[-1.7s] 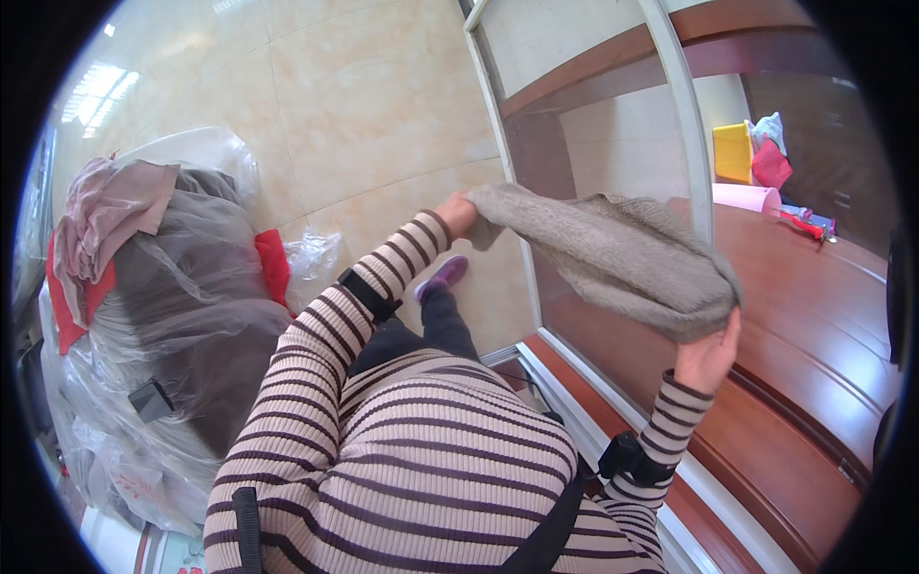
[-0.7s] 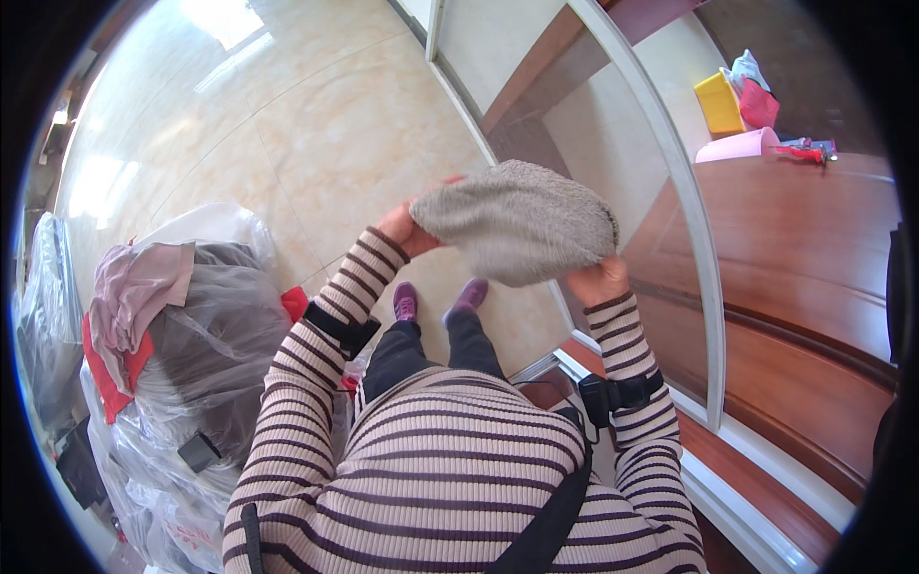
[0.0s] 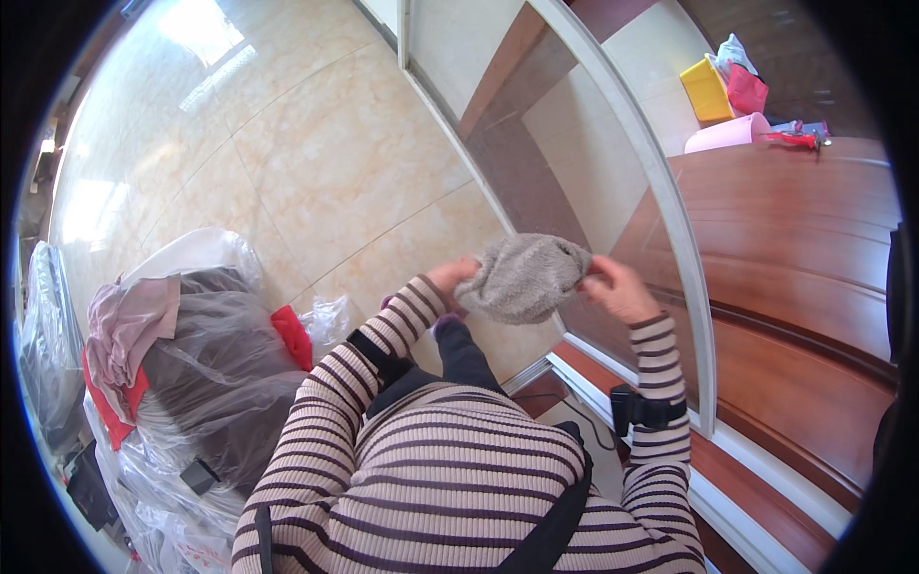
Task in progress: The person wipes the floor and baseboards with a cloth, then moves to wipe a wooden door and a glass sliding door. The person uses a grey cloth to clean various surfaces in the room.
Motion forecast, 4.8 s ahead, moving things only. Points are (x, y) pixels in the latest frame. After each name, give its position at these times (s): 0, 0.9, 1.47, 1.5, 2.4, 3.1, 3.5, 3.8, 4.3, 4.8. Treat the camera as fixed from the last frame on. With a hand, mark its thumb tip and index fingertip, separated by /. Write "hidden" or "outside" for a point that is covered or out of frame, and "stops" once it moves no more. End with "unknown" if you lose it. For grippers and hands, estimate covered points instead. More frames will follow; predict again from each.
grey cleaning cloth: (524, 277) (432, 200) (404, 133) (402, 129) (400, 114) (413, 15) (440, 32) (441, 103) (400, 14) outside
white-framed mesh window screen: (567, 179) (522, 126) (480, 85) (477, 84) (484, 57) (495, 55) (497, 58) (494, 52) (467, 42) (465, 49)
left hand: (482, 269)/(497, 260) (405, 197)/(418, 192) (382, 127)/(395, 126) (382, 124)/(394, 123) (397, 108)/(390, 113) (435, 20)/(431, 11) (462, 42)/(460, 25) (452, 103)/(447, 98) (417, 7)/(411, 2) (454, 16)/outside
right hand: (592, 275)/(585, 261) (600, 106)/(627, 97) (544, 78)/(566, 70) (542, 78)/(564, 71) (581, 119)/(620, 96) (593, 138)/(626, 113) (595, 114)/(626, 94) (576, 115)/(614, 107) (559, 109)/(584, 91) (562, 94)/(583, 83)

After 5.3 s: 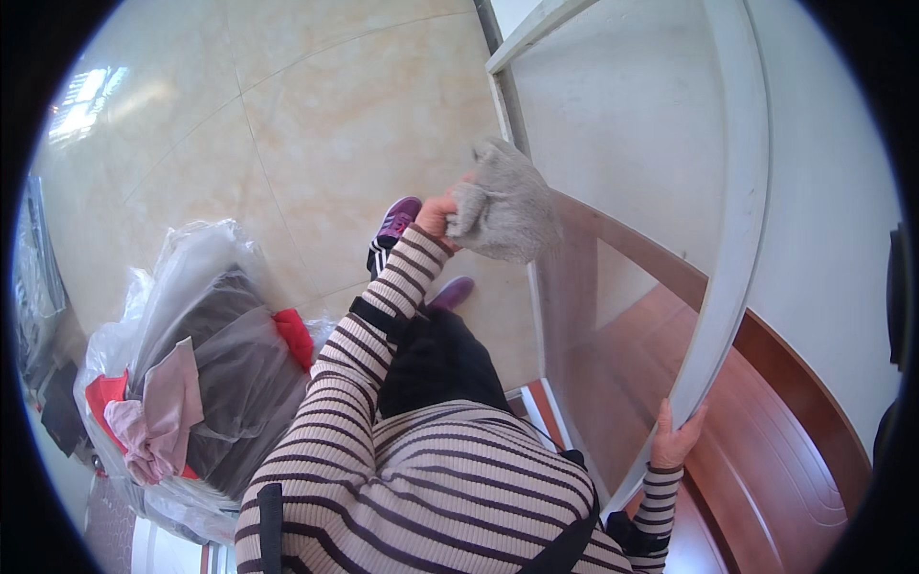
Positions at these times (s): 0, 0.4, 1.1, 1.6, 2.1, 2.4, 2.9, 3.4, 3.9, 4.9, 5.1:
grey cleaning cloth: (504, 205) (478, 193) (601, 254) (563, 294) (577, 254) (644, 341) (542, 254) (538, 198) (571, 346) (528, 234) (539, 251)
white-framed mesh window screen: (625, 258) (632, 270) (623, 312) (623, 320) (629, 314) (620, 304) (624, 295) (634, 302) (634, 304) (638, 326) (639, 329)
left hand: (464, 201)/(487, 176) (467, 187)/(470, 168) (613, 292)/(621, 265) (568, 310)/(569, 292) (594, 287)/(596, 264) (626, 399)/(652, 385) (550, 267)/(550, 251) (544, 225)/(549, 212) (573, 346)/(582, 336) (533, 240)/(528, 222) (545, 260)/(541, 242)
right hand: (666, 404)/(694, 391) (674, 403)/(698, 389) (685, 389)/(698, 384) (691, 391)/(713, 376) (693, 403)/(717, 389) (696, 388)/(714, 375) (735, 417)/(743, 404) (764, 415)/(785, 401) (775, 413)/(792, 396) (665, 479)/(686, 473) (666, 482)/(689, 477)

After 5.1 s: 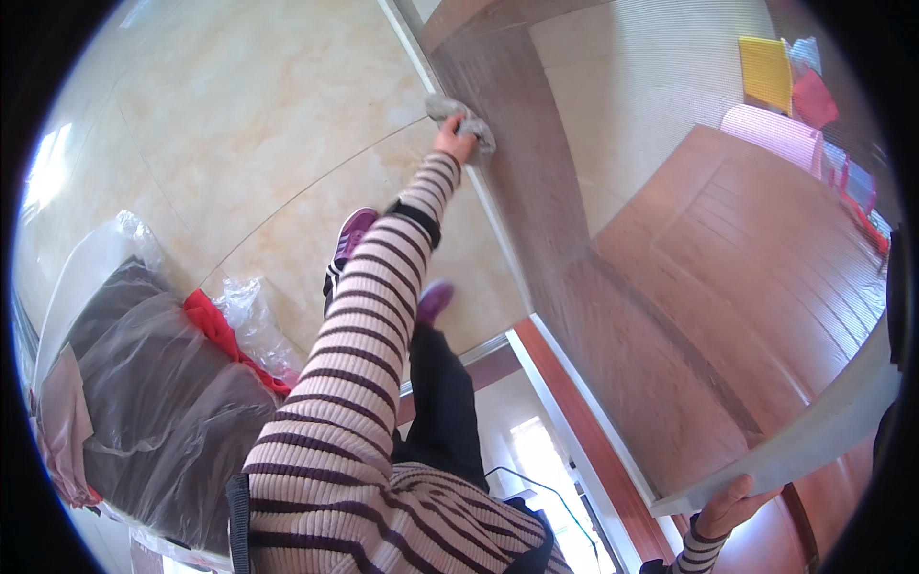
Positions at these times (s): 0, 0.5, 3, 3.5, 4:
grey cleaning cloth: (462, 125) (563, 322) (536, 259) (392, 254) (236, 268)
white-framed mesh window screen: (646, 187) (627, 205) (680, 434) (681, 395) (585, 35)
left hand: (473, 135)/(464, 115) (571, 315)/(574, 299) (537, 264)/(530, 243) (316, 264)/(343, 247) (189, 280)/(204, 218)
right hand: (748, 478)/(781, 455) (771, 483)/(787, 449) (768, 461)/(807, 430) (763, 447)/(805, 413) (748, 430)/(795, 391)

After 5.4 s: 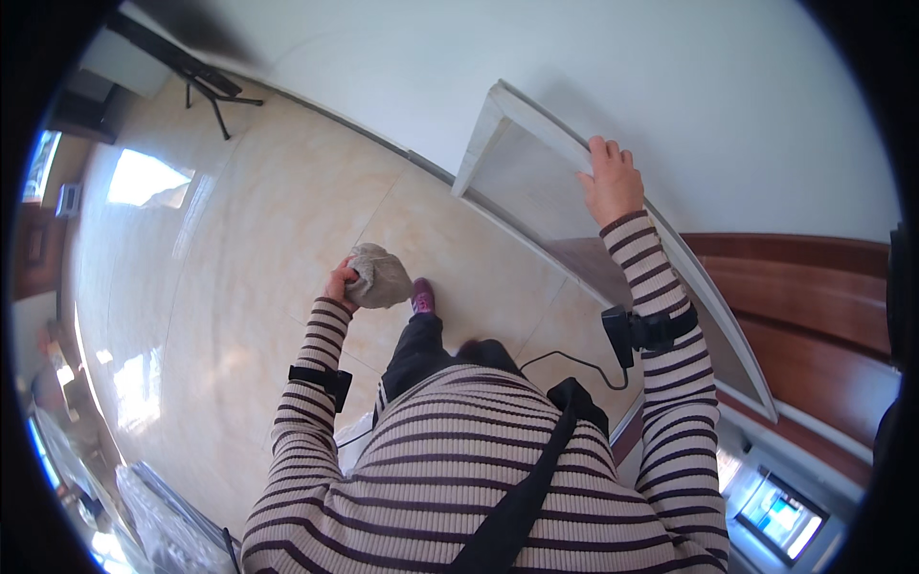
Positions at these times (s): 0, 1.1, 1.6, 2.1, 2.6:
grey cleaning cloth: (378, 276) (356, 284) (374, 305) (380, 352) (417, 408)
white-framed mesh window screen: (589, 237) (530, 463) (521, 483) (497, 498) (485, 502)
left hand: (354, 275)/(363, 252) (344, 268)/(367, 259) (368, 286)/(391, 285) (379, 333)/(400, 334) (417, 375)/(426, 388)
right hand: (585, 174)/(593, 148) (495, 516)/(499, 509) (451, 554)/(455, 549) (438, 556)/(445, 550) (423, 565)/outside

